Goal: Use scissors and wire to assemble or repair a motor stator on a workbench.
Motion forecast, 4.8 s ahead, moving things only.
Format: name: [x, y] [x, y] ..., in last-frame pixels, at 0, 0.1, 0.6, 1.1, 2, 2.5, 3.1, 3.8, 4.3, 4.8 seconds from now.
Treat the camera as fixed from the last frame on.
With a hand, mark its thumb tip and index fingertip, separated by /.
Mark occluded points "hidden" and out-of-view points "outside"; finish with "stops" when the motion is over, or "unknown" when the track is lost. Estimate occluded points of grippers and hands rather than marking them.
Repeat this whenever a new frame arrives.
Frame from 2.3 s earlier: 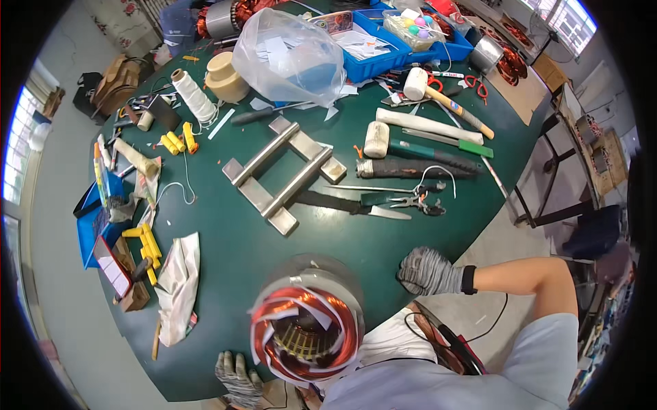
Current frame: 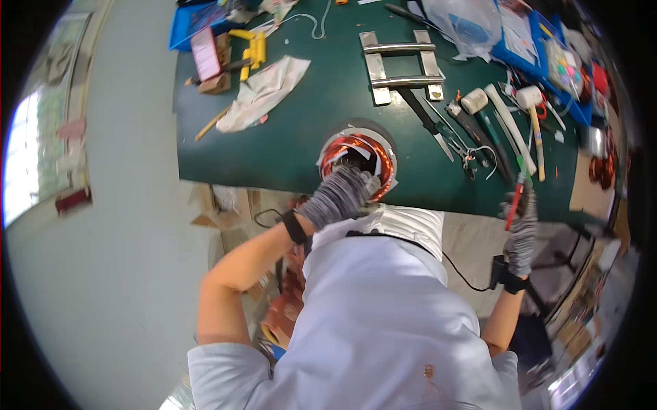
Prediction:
copper-wound motor stator: [357, 164] [368, 165] [374, 173] [375, 180] [372, 188] [370, 174] [375, 174] [381, 188] [374, 174] [372, 173]
red-handled scissors: [516, 195] [476, 211] [362, 207] [376, 191] [382, 124] [371, 193] [380, 194] [369, 112] [379, 191] [360, 197]
left hand: [372, 207]/[368, 186] [387, 206]/[378, 186] [382, 201]/[386, 178] [387, 206]/[389, 182] [375, 207]/[381, 192] [380, 198]/[385, 173] [384, 193]/[388, 170] [374, 204]/[390, 189] [376, 195]/[376, 171] [378, 196]/[383, 176]
right hand: [513, 202]/[522, 183] [475, 212]/[492, 187] [377, 231]/[397, 202] [390, 228]/[405, 196] [417, 154]/[396, 138] [380, 244]/[394, 208] [396, 233]/[402, 197] [400, 140]/[384, 132] [394, 238]/[408, 201] [369, 241]/[390, 207]

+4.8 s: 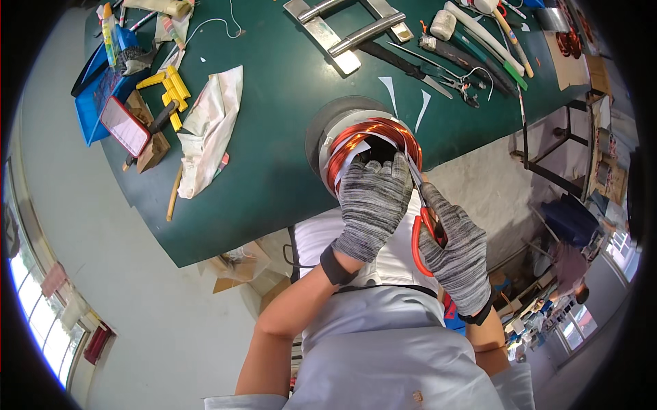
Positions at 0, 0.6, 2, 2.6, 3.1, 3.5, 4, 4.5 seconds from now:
red-handled scissors: [423, 213] [431, 181] [435, 202] [432, 198] [428, 139] [412, 108] [439, 193] [438, 184]
left hand: [404, 181]/[396, 155] [408, 191]/[404, 164] [409, 170]/[396, 146] [406, 179]/[397, 149] [411, 190]/[406, 161] [396, 196]/[403, 174] [412, 186]/[401, 152] [414, 192]/[399, 148]
right hand: [425, 236]/[430, 189] [436, 203]/[434, 162] [441, 222]/[440, 180] [437, 221]/[436, 177] [444, 152]/[412, 118] [417, 109]/[388, 107] [449, 214]/[440, 166] [450, 205]/[437, 165]

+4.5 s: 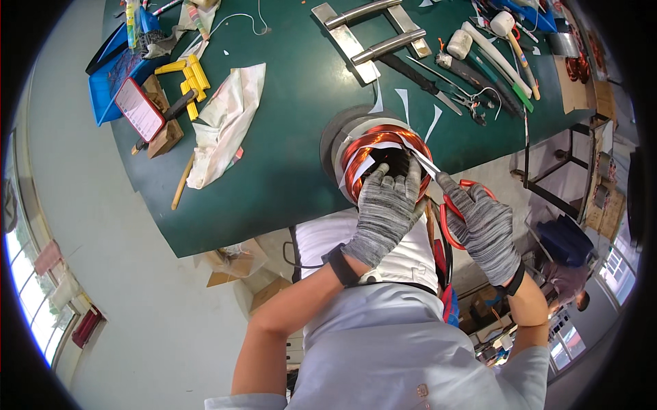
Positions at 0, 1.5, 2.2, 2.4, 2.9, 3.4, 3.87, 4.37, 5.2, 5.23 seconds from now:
red-handled scissors: [445, 195] [451, 150] [438, 150] [428, 129] [428, 137] [436, 115] [436, 154] [417, 155] [429, 154] [432, 154]
left hand: [421, 200]/[411, 158] [381, 222]/[404, 191] [386, 203]/[394, 179] [392, 203]/[400, 176] [411, 128]/[401, 123] [418, 137]/[407, 129] [398, 108]/[385, 97] [406, 124]/[399, 121] [380, 96]/[372, 87] [375, 90]/[368, 77]
right hand: [453, 215]/[446, 176] [451, 159]/[431, 136] [432, 152]/[429, 130] [424, 129]/[425, 117] [426, 147]/[437, 124] [434, 116]/[447, 102] [436, 160]/[446, 140] [401, 158]/[420, 139] [411, 159]/[431, 135] [416, 162]/[437, 137]

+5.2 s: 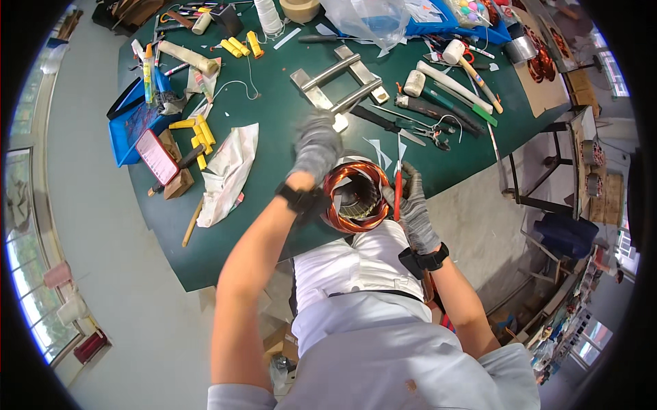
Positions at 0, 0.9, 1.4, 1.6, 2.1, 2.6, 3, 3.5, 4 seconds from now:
copper-wound motor stator: [356, 194] [358, 192] [358, 197] [358, 196] [353, 199] [356, 202] [357, 191] [326, 183] [323, 168]
red-handled scissors: [398, 182] [397, 228] [397, 228] [399, 229] [387, 181] [387, 166] [409, 192] [388, 182] [368, 168]
left hand: [342, 137]/[336, 127] [388, 222]/[381, 195] [387, 224]/[379, 192] [388, 224]/[381, 193] [389, 228]/[382, 199] [386, 235]/[382, 206] [371, 230]/[376, 210] [356, 165]/[363, 162] [341, 129]/[342, 126]
right hand: [385, 190]/[402, 167] [400, 247]/[402, 215] [398, 248]/[405, 213] [400, 247]/[406, 212] [399, 188]/[381, 159] [392, 168]/[373, 161] [406, 197]/[400, 174] [391, 181]/[386, 174] [372, 166]/[370, 162]

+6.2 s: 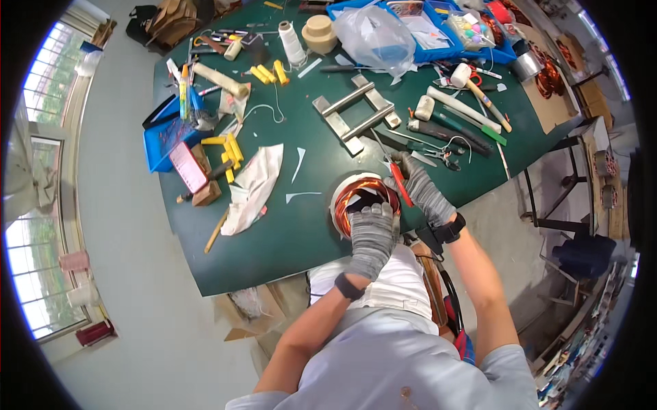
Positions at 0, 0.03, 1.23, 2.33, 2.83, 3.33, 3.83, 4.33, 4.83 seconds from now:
red-handled scissors: [396, 174] [393, 175] [430, 222] [441, 199] [429, 206] [435, 207] [399, 215] [429, 194] [429, 210]
left hand: [393, 220]/[384, 208] [393, 218]/[384, 206] [370, 244]/[366, 235] [395, 225]/[342, 241] [407, 219]/[344, 239] [411, 229]/[355, 242] [409, 228]/[354, 246] [394, 243]/[331, 236] [401, 225]/[351, 245]
right hand: [385, 182]/[390, 163] [381, 182]/[385, 164] [423, 228]/[427, 214] [446, 214]/[426, 194] [437, 213]/[419, 201] [440, 207]/[423, 201] [397, 224]/[412, 230] [429, 203]/[415, 194] [435, 208]/[417, 205]

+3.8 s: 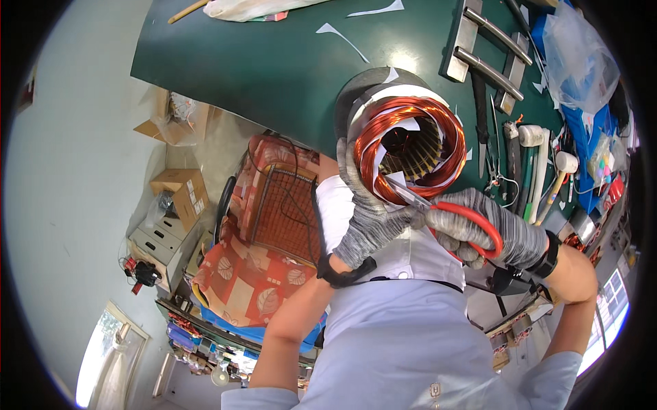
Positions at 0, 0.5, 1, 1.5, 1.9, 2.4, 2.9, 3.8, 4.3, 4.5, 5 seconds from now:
red-handled scissors: [443, 208] [481, 223] [462, 233] [448, 207] [473, 202] [464, 229] [454, 213] [472, 226] [463, 219] [453, 206] [476, 203]
left hand: [415, 203]/[345, 154] [389, 205]/[339, 122] [413, 194]/[344, 150] [410, 206]/[343, 162] [402, 198]/[332, 120] [422, 206]/[359, 159] [427, 216]/[373, 164] [431, 216]/[367, 152] [430, 219]/[382, 158] [424, 206]/[388, 169] [396, 198]/[348, 114]
right hand: [436, 218]/[432, 234] [473, 230]/[470, 201] [470, 241]/[459, 212] [440, 215]/[436, 237] [466, 219]/[456, 210] [470, 239]/[464, 217] [447, 231]/[446, 227] [471, 237]/[468, 210] [459, 236]/[454, 226] [447, 220]/[446, 235] [466, 225]/[465, 204]

